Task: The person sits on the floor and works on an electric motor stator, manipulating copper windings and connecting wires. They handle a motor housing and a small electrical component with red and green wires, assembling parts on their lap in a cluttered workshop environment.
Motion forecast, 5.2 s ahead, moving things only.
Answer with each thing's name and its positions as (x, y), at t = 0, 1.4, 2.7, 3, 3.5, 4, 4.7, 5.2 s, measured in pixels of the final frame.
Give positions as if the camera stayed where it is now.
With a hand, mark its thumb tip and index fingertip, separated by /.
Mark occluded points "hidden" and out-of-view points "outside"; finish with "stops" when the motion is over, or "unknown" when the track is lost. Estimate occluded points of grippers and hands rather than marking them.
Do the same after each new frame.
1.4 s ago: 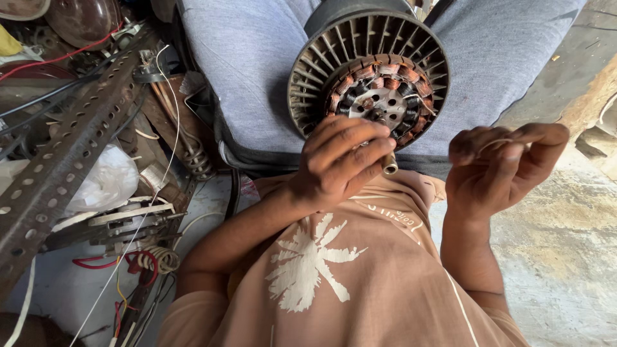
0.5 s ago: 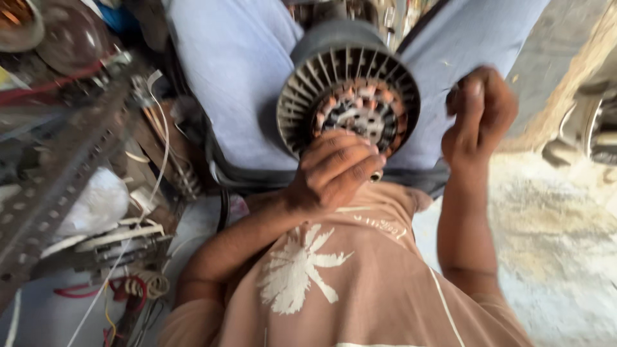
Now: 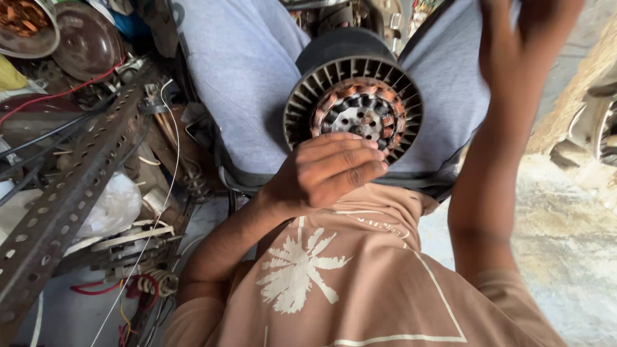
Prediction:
copper-wound motor stator with shaft: (359, 121) (363, 104) (363, 102) (366, 102) (366, 109) (359, 109) stops
left hand: (373, 173)/(383, 162) (361, 161)/(354, 147) (367, 149)/(351, 138) (377, 133)/(372, 119) (371, 139)/(370, 118) (349, 142)/(342, 131) (357, 142)/(370, 124) (354, 139)/(369, 122)

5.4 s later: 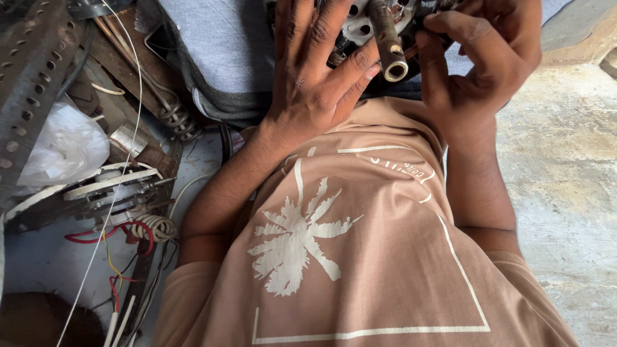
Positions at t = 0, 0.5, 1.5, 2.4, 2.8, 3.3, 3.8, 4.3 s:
copper-wound motor stator with shaft: (376, 12) (380, 12) (399, 25) (416, 18) (408, 7) outside (395, 3) (385, 14)
left hand: (366, 65)/(386, 40) (367, 62)/(384, 53) (375, 95)/(350, 6) (410, 99)/outside (429, 89)/outside (403, 85)/outside (379, 104)/outside (362, 97)/outside
right hand: (426, 25)/(437, 25) (440, 32)/(446, 3) (460, 26)/outside (487, 17)/(480, 6) (496, 12)/(489, 15) (492, 31)/outside (482, 48)/outside (462, 32)/outside

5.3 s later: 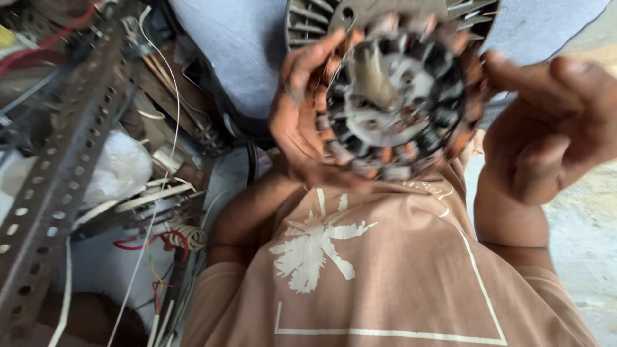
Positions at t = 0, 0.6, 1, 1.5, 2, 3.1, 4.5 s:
copper-wound motor stator with shaft: (397, 99) (419, 102) (436, 109) (432, 111) (427, 104) (425, 116) (425, 78)
left hand: (369, 174)/(327, 60) (347, 116)/(361, 95) (388, 155)/(386, 109) (400, 164)/(391, 122) (391, 149)/(384, 113) (374, 168)/(369, 122) (366, 110)/(395, 102)
right hand: (528, 134)/(565, 63) (581, 59)/(487, 63) (538, 11)/(470, 19) (513, 16)/(450, 27) (505, 17)/(452, 29) (538, 27)/(467, 44) (573, 142)/outside

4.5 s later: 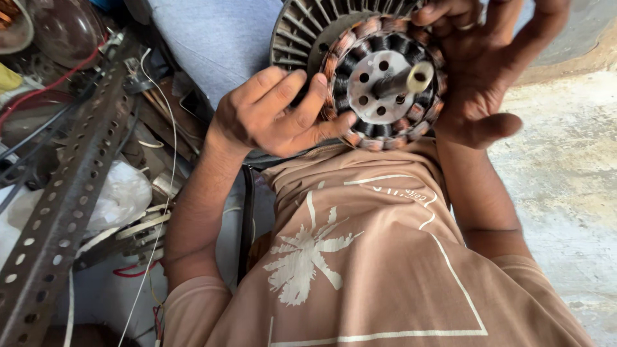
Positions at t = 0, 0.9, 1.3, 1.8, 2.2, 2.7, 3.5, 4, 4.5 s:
copper-wound motor stator with shaft: (383, 85) (365, 78) (366, 90) (347, 122) stops
long black and green wire: hidden hidden (529, 0) (529, 0) outside (510, 183) (592, 226) (604, 16) (536, 202)
left hand: (334, 117)/(355, 107) (309, 74)/(346, 78) (288, 78)/(320, 73) (202, 68)/(183, 47) (198, 149)/(182, 145) outside unknown
right hand: (513, 131)/outside (459, 138)/(481, 31) (449, 147)/(445, 53) (569, 7)/(570, 1) (487, 22)/(494, 14) (519, 226)/(550, 228) outside unknown

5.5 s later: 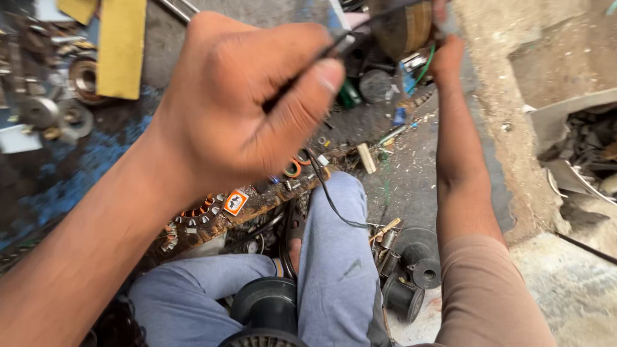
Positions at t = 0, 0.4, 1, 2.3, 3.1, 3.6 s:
long black and green wire: (347, 221) (422, 94) (372, 318) outside outside outside
left hand: (332, 74)/(293, 96) (351, 99)/(330, 112) (340, 158)/(326, 176) outside outside outside
right hand: (435, 32)/(428, 32) (430, 43)/(436, 33) (518, 223)/(473, 170) outside outside outside

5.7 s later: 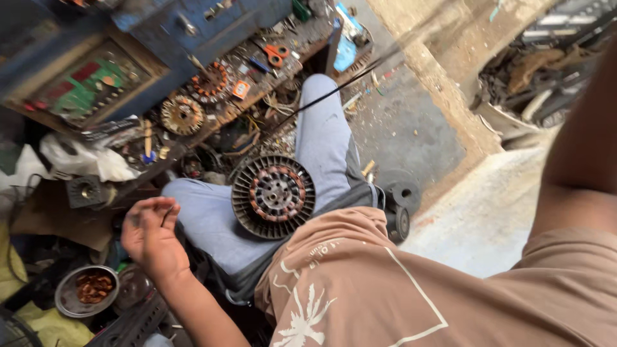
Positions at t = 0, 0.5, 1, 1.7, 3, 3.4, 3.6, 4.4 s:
left hand: (147, 209)/(152, 203) (178, 220)/(174, 220) (185, 228)/(182, 227) (205, 233)/(202, 229) (288, 210)/(277, 205) stops

